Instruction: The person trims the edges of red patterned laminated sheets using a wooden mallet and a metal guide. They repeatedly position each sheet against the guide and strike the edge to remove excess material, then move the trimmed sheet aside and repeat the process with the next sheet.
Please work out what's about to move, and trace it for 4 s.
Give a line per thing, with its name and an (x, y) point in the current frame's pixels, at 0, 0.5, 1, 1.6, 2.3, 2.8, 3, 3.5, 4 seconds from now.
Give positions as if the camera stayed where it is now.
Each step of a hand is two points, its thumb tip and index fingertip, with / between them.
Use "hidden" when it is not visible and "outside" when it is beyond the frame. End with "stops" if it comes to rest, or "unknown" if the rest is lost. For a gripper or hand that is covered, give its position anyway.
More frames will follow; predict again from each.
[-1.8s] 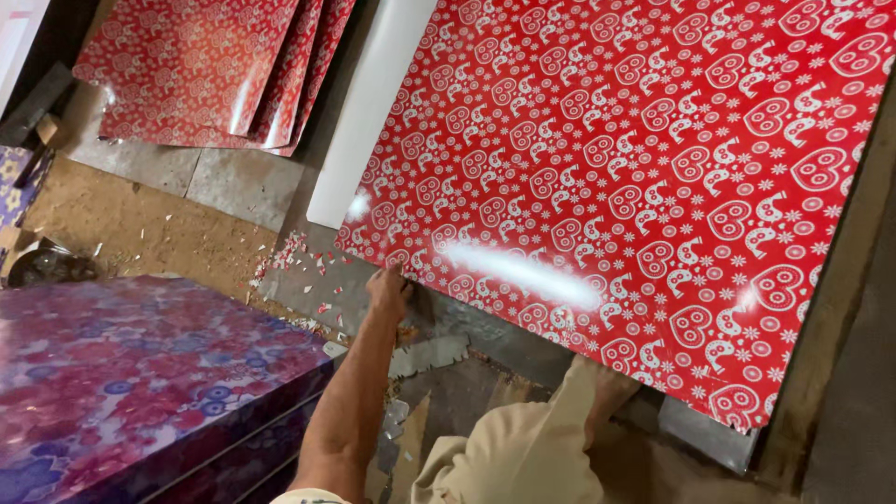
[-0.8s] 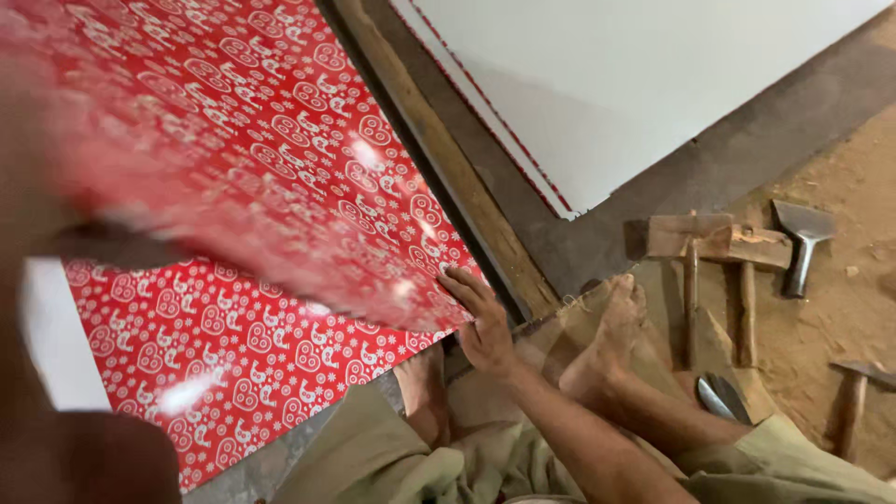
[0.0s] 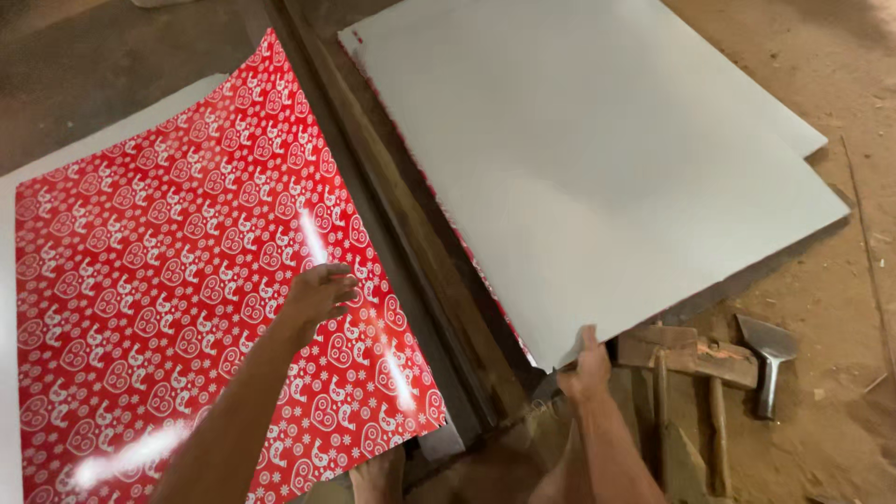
red patterned sheet with white back: (588, 161) (559, 142) (514, 139) (651, 217) (651, 217) hidden hidden hidden hidden
red patterned sheet with white back: (203, 287) (203, 287) (212, 261) (227, 215) (571, 185) (548, 186) (526, 200) (436, 199) (436, 199)
red patterned sheet with white back: (70, 151) (70, 151) (70, 151) (70, 151) (70, 151) (70, 151) (110, 362) (89, 382) (33, 368)
right hand: (587, 314)/(575, 308) (604, 302)/(603, 294) (550, 309)/(567, 310) (419, 424)/(411, 386) (548, 339)/(551, 339) (608, 334)/(611, 339) (557, 357)/(556, 350) (391, 414)/(382, 425) (307, 366)/(316, 362)

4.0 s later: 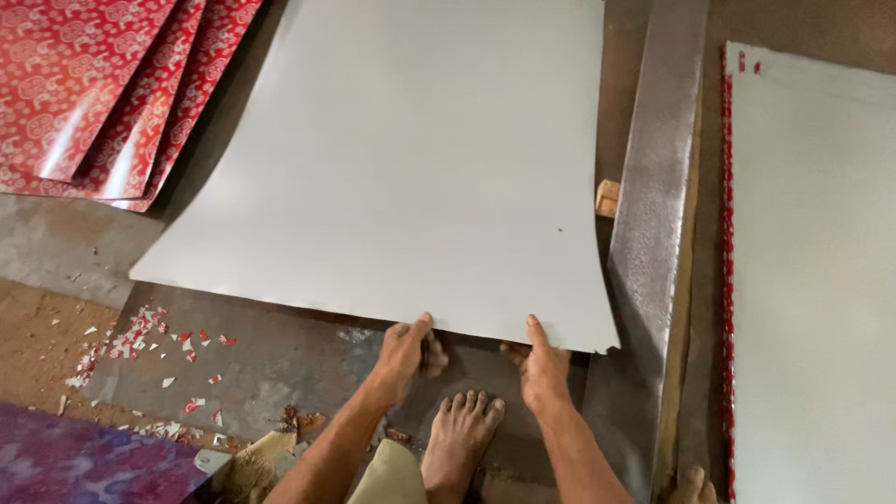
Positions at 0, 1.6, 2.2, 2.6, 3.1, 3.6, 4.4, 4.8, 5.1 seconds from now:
red patterned sheet with white back: (413, 168) outside (511, 214) (516, 236) (486, 227) (506, 243) (504, 238) (475, 229) (481, 230)
left hand: (430, 316)/(431, 345) (382, 44)/(454, 19) (370, 284)/(391, 280) (385, 347)/(397, 348) (359, 352)/(375, 347) (293, 336)/(324, 333) (277, 334)/(321, 324) (310, 332)/(316, 318) (341, 335)/(320, 319)

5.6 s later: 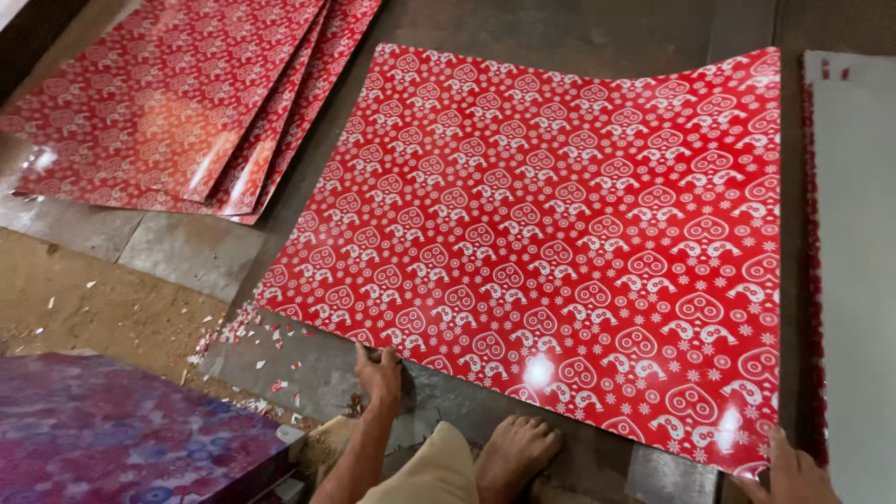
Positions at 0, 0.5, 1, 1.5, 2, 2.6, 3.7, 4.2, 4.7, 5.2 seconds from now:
red patterned sheet with white back: (539, 231) (547, 235) (552, 234) (541, 237) (510, 229) (555, 244) (541, 231) (537, 232) (545, 220) (544, 221)
wooden mallet: outside outside outside outside outside outside (828, 471) (786, 466) (805, 437) outside
left hand: (392, 337)/(366, 323) (390, 342)/(365, 328) (391, 343)/(362, 336) (367, 336)/(352, 333) (360, 333)/(354, 327) (466, 293)/(464, 285) (720, 357)/(735, 339) stops
right hand: (725, 467)/(769, 405) (747, 420)/(784, 415) (768, 381)/(786, 384) (763, 385)/(771, 385) (732, 378)/(736, 379) outside outside outside outside outside

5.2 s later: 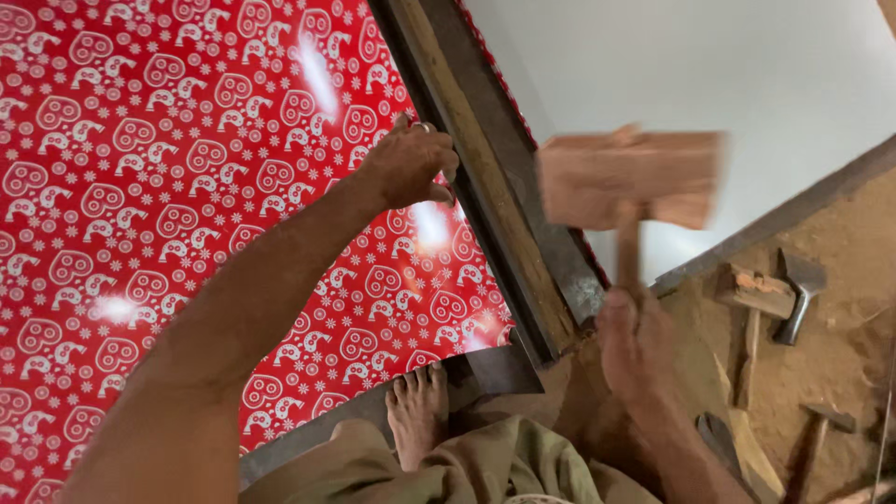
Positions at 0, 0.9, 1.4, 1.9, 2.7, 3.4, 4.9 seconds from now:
red patterned sheet with white back: (196, 196) (209, 203) (203, 208) (198, 227) (173, 227) (170, 214) (160, 198)
wooden mallet: (630, 196) (546, 240) (533, 252) (604, 180) outside outside outside
left hand: (446, 205)/(443, 183) (441, 212)/(435, 183) (440, 211)/(435, 183) (459, 181)/(453, 130) outside outside outside
right hand: (605, 307)/(598, 305) (572, 301)/(571, 309) (576, 295)/(573, 321) (544, 192)/(545, 190) outside outside outside

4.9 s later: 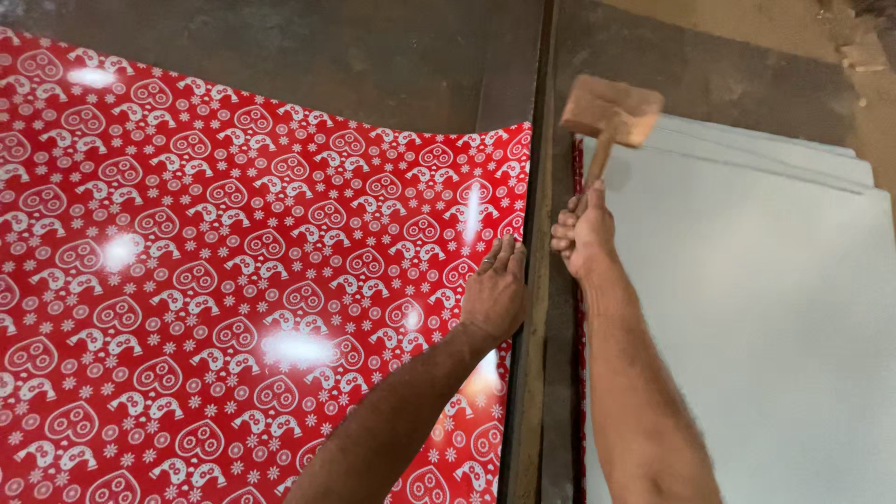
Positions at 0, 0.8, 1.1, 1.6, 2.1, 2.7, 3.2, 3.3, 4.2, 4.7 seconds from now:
red patterned sheet with white back: (238, 301) (239, 306) (242, 309) (249, 296) (249, 293) (255, 290) (221, 312) (218, 309) (209, 333) (214, 330)
wooden mallet: (609, 126) (582, 133) (594, 171) (725, 203) (605, 166) (610, 222) (659, 177) (564, 190) (611, 275) (611, 335)
left hand: (524, 278)/(518, 236) (527, 280)/(519, 239) (526, 278)/(518, 238) (524, 279)/(514, 241) (521, 281)/(512, 244) (522, 278)/(516, 239) (478, 439)/(496, 321) (478, 436)/(496, 320) (477, 428)/(496, 312) (472, 422)/(491, 309)
right hand: (596, 176)/(570, 203) (611, 216)/(607, 224) (622, 260)/(610, 273) (651, 240)/(617, 256) (596, 215)/(577, 243) (598, 282)/(595, 301) (611, 259)/(609, 265) (566, 264)/(577, 279) (575, 351)/(583, 363) (569, 412)/(580, 428)

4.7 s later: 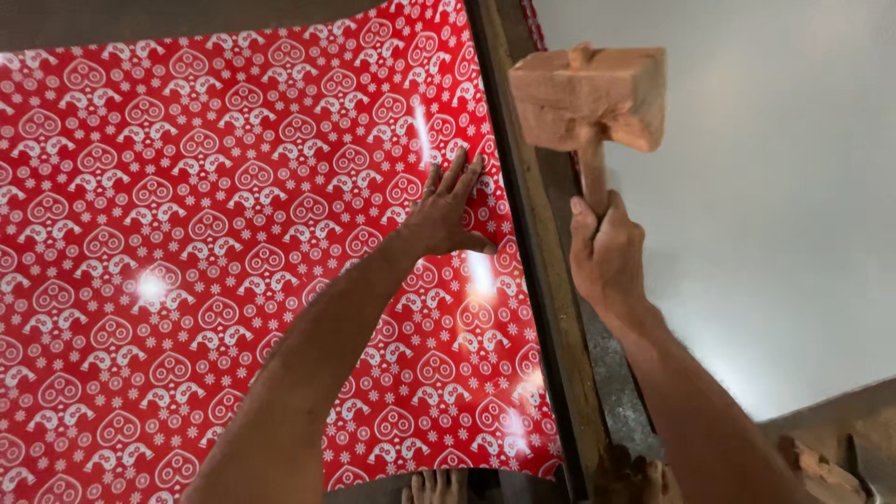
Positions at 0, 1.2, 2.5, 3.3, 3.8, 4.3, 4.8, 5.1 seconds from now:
red patterned sheet with white back: (238, 252) (282, 273) (222, 227) (229, 212) (243, 218) (240, 219) (248, 225) (242, 247)
wooden mallet: (588, 115) (585, 279) outside outside (613, 10) (538, 68) (629, 91) (532, 81)
left hand: (495, 259)/(478, 156) (478, 258)/(467, 159) (494, 187)/(471, 143) (493, 199)/(477, 151) (495, 195)/(478, 145) (496, 196)/(478, 147) (497, 193)/(477, 148) (504, 172)/(479, 143)
right hand: (571, 201)/(587, 216) (602, 367)/(621, 377) (578, 37)/(563, 63) (612, 59)/(582, 94) (584, 102)/(569, 131) (554, 122)/(545, 147) (581, 148)/(564, 168) (562, 129)/(548, 156)

